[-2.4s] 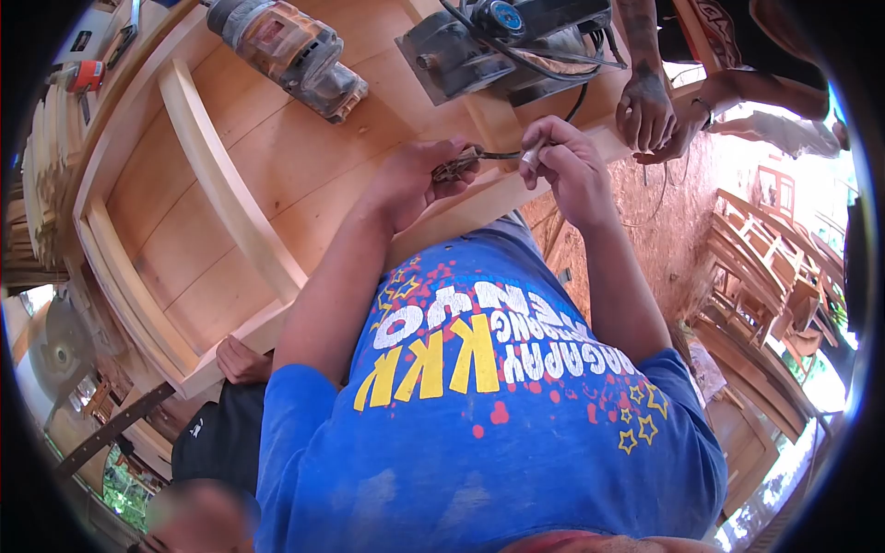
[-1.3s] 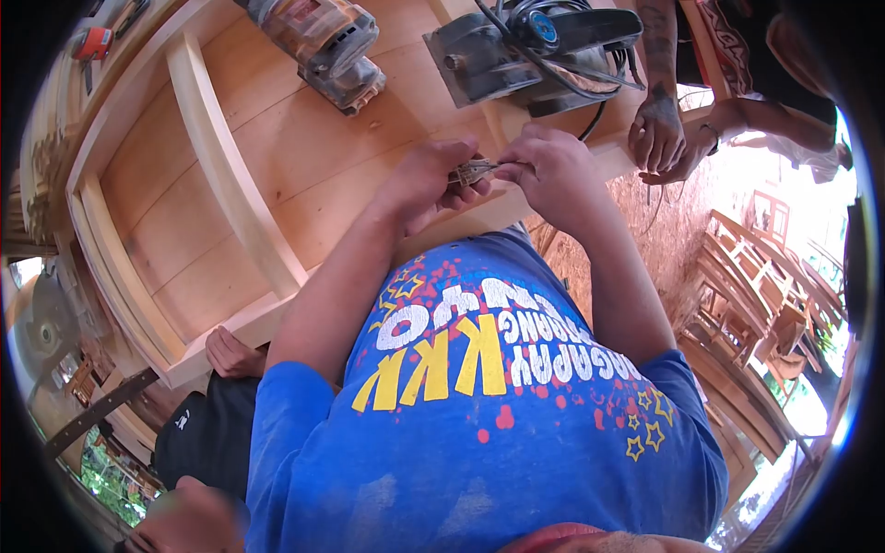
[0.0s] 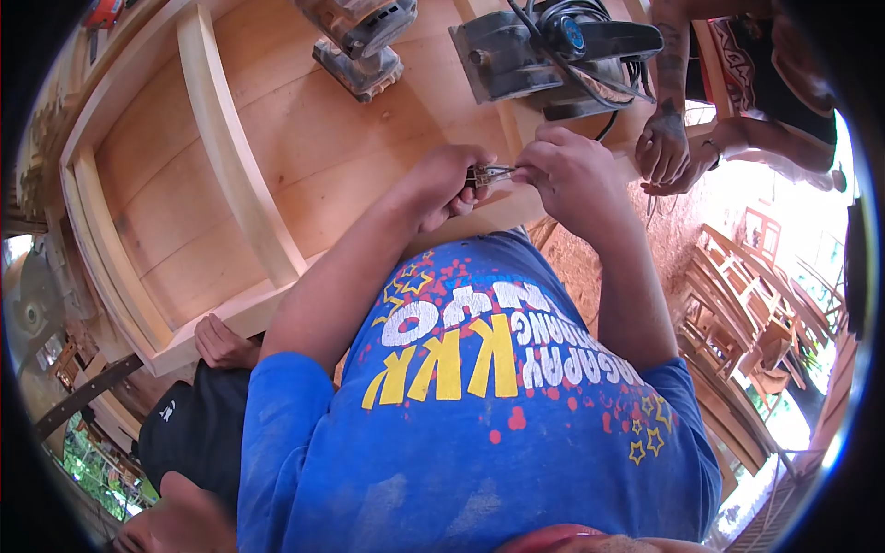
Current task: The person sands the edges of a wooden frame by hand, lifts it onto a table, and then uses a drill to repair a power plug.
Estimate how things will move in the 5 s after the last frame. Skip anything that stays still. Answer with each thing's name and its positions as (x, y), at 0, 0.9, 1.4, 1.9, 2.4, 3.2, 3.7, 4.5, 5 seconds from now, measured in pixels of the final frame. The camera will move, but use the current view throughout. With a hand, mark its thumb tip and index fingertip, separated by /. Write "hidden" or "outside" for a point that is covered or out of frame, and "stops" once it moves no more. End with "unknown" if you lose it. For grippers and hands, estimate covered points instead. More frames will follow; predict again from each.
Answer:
opened beige power plug: (485, 176) (483, 172) (492, 171) (503, 154) (486, 146) (488, 143) (505, 131) (486, 134) (458, 154)
black power cord: (517, 170) (524, 166) (524, 167) (535, 163) (523, 156) (526, 150) (552, 153) (534, 154) (517, 169)
left hand: (488, 155)/(486, 175) (485, 149)/(492, 169) (481, 148)/(490, 170) (488, 137)/(489, 159) (486, 140)/(483, 145) (490, 134)/(483, 126) (516, 163)/(514, 127) (498, 144)/(501, 143) (476, 160)/(477, 143)
right hand: (523, 174)/(530, 169) (536, 174)/(535, 161) (533, 179)/(534, 164) (520, 171)/(525, 163) (511, 166)/(520, 161) (516, 156)/(530, 154) (528, 152)/(534, 149) (534, 167)/(537, 152) (514, 182)/(515, 173)

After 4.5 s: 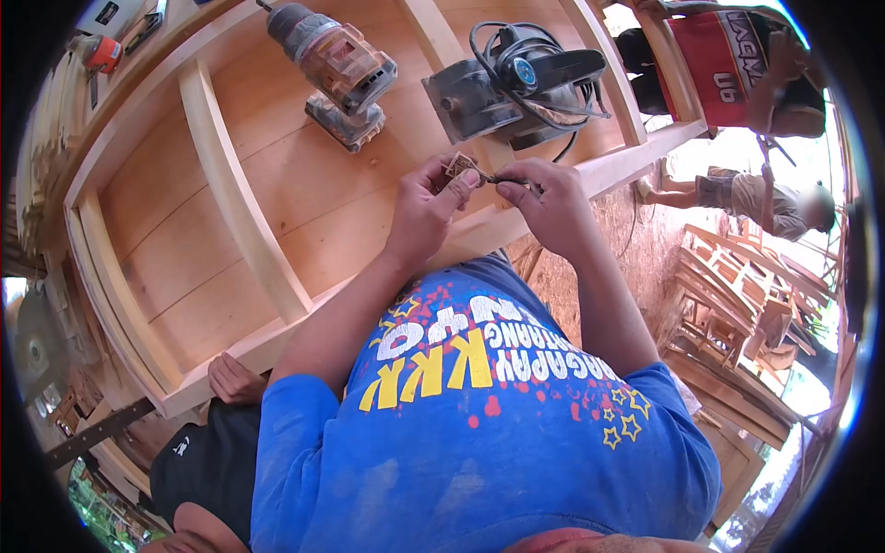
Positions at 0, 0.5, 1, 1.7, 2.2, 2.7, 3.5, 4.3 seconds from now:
opened beige power plug: (462, 169) (441, 187) (491, 171) (629, 136) outside outside hidden (269, 509)
black power cord: (503, 180) (490, 194) (565, 191) (668, 94) (685, 194) (452, 301) (556, 356) (712, 342)
left hand: (472, 175)/(475, 174) (455, 190)/(455, 176) (511, 175)/(505, 171) (642, 146)/(635, 134) outside unknown
right hand: (504, 190)/(506, 178) (488, 204)/(489, 197) (580, 183)/(580, 174) (639, 67)/(640, 64) (551, 31)/(544, 2) (458, 276)/(439, 246) (561, 235)/(555, 221) (801, 192)/(803, 182)

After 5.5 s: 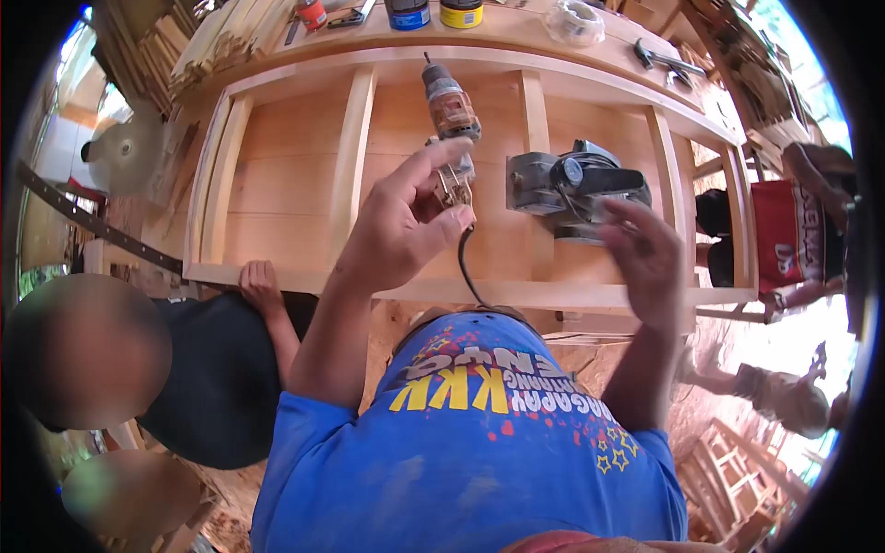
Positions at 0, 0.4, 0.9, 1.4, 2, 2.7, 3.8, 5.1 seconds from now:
opened beige power plug: (455, 189) (486, 224) (516, 235) (456, 261) (513, 284) (503, 277) (506, 260) (511, 259)
black power cord: (467, 276) (637, 241) (615, 253) (590, 274) (646, 283) (617, 254) (628, 255) (635, 256)
left hand: (464, 214)/(461, 156) (499, 242)/(474, 156) (517, 255)/(504, 252) (441, 276)/(429, 277) (506, 298)/(494, 307) (490, 289)/(481, 282) (494, 270)/(481, 272) (512, 277)/(503, 277)
right hand: (609, 239)/(607, 211) (498, 219)/(498, 218) (531, 229)/(524, 234) (472, 248)/(462, 267) (527, 276)/(520, 287) (519, 269)/(505, 271) (517, 269)/(524, 257) (528, 259)/(522, 252)

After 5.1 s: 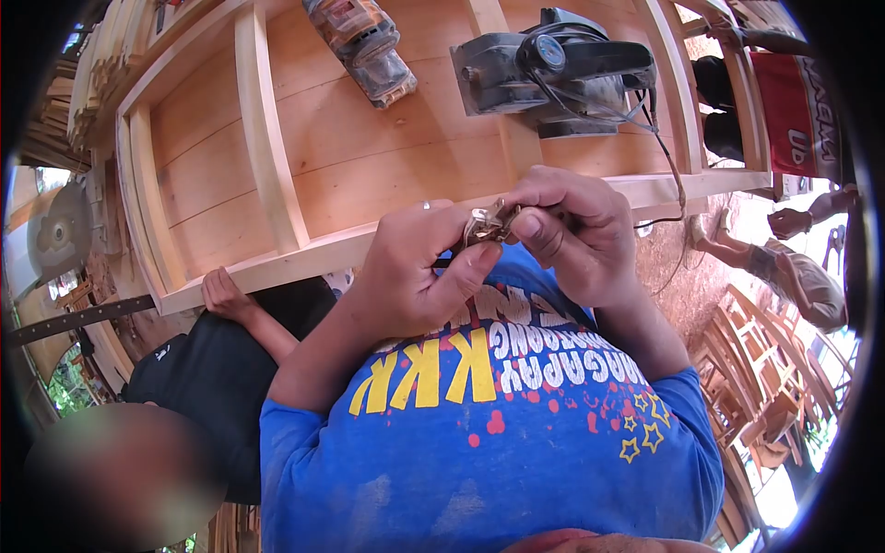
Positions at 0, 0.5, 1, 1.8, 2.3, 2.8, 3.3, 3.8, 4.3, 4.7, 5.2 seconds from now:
opened beige power plug: (488, 225) (490, 218) (481, 215) (478, 222) (468, 235) (468, 234) (472, 221) (477, 212) (479, 214) (486, 211) (443, 161)
black power cord: (682, 200) (681, 200) (670, 199) (690, 211) (676, 205) (646, 195) (658, 198) (657, 193) (642, 185) (626, 178) (629, 183)
left hand: (495, 254)/(482, 245) (492, 246)/(486, 237) (483, 243)/(483, 237) (481, 247)/(471, 262) (469, 263)/(467, 266) (461, 252)/(453, 252) (460, 241)/(452, 238) (473, 235)/(461, 232) (477, 241)/(457, 240) (463, 237)/(463, 234) (428, 189)/(437, 166)
right hand: (516, 226)/(502, 213) (516, 210)/(510, 198) (516, 196)/(498, 218) (504, 201)/(503, 234) (499, 207)/(501, 244) (501, 232)/(499, 216) (490, 239)/(491, 231) (504, 226)/(508, 204) (502, 224)/(505, 210) (504, 211)/(507, 199) (455, 190)/(446, 194)

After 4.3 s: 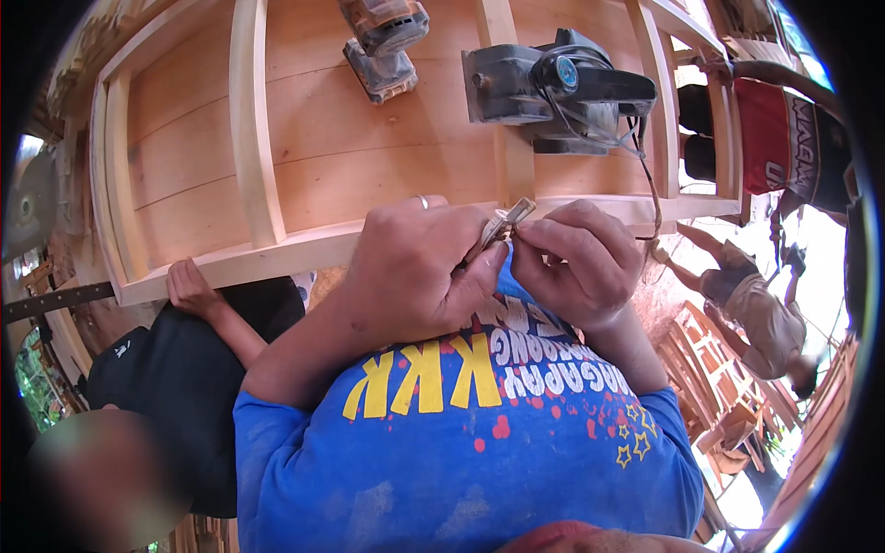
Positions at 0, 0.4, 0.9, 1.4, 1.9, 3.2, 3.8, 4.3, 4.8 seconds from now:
opened beige power plug: (499, 227) (507, 224) (468, 169) (450, 181) (410, 198) (442, 224) (455, 226) (459, 227) (453, 219)
black power cord: (657, 216) (647, 209) (647, 213) (410, 252) (411, 265) (685, 240) stops
thin metal screwdriver bit: hidden hidden hidden hidden hidden (480, 232) (496, 226) (499, 226) (493, 222)
beige plug cover half: hidden hidden hidden hidden (470, 252) (533, 263) (549, 257) (548, 252) (545, 245)
left hand: (496, 254)/(474, 250) (486, 249)/(481, 245) (454, 196)/(462, 173) (423, 184)/(470, 162) (381, 206)/(420, 167) (424, 242)/(444, 176) (453, 241)/(459, 186) (455, 244)/(461, 188) (444, 235)/(454, 179)
right hand: (518, 237)/(530, 226) (520, 225)/(528, 215) (477, 200)/(460, 202) (460, 217)/(457, 202) (429, 255)/(419, 244) (478, 245)/(483, 223) (494, 245)/(493, 233) (493, 246)/(489, 235) (486, 241)/(483, 226)

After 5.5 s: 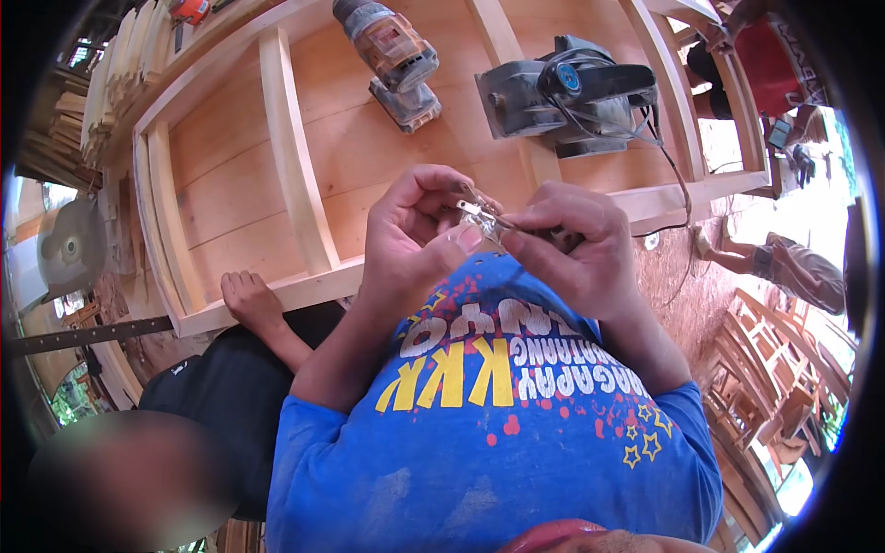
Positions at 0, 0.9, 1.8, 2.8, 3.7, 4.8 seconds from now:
opened beige power plug: (481, 218) (479, 219) (489, 216) (473, 237) (467, 225) (471, 228)
black power cord: (687, 205) (705, 206) (697, 217) (695, 228) (699, 214) (692, 214)
thin metal screwdriver bit: (512, 225) hidden (526, 228) (504, 231) (487, 226) (491, 230)
beige plug cover half: (564, 239) hidden (578, 245) (559, 252) hidden (545, 246)
left hand: (471, 233)/(468, 186) (461, 221)/(479, 181) (486, 230)/(483, 177) (491, 254)/(475, 218) (456, 238)/(451, 222) (451, 234)/(451, 223)

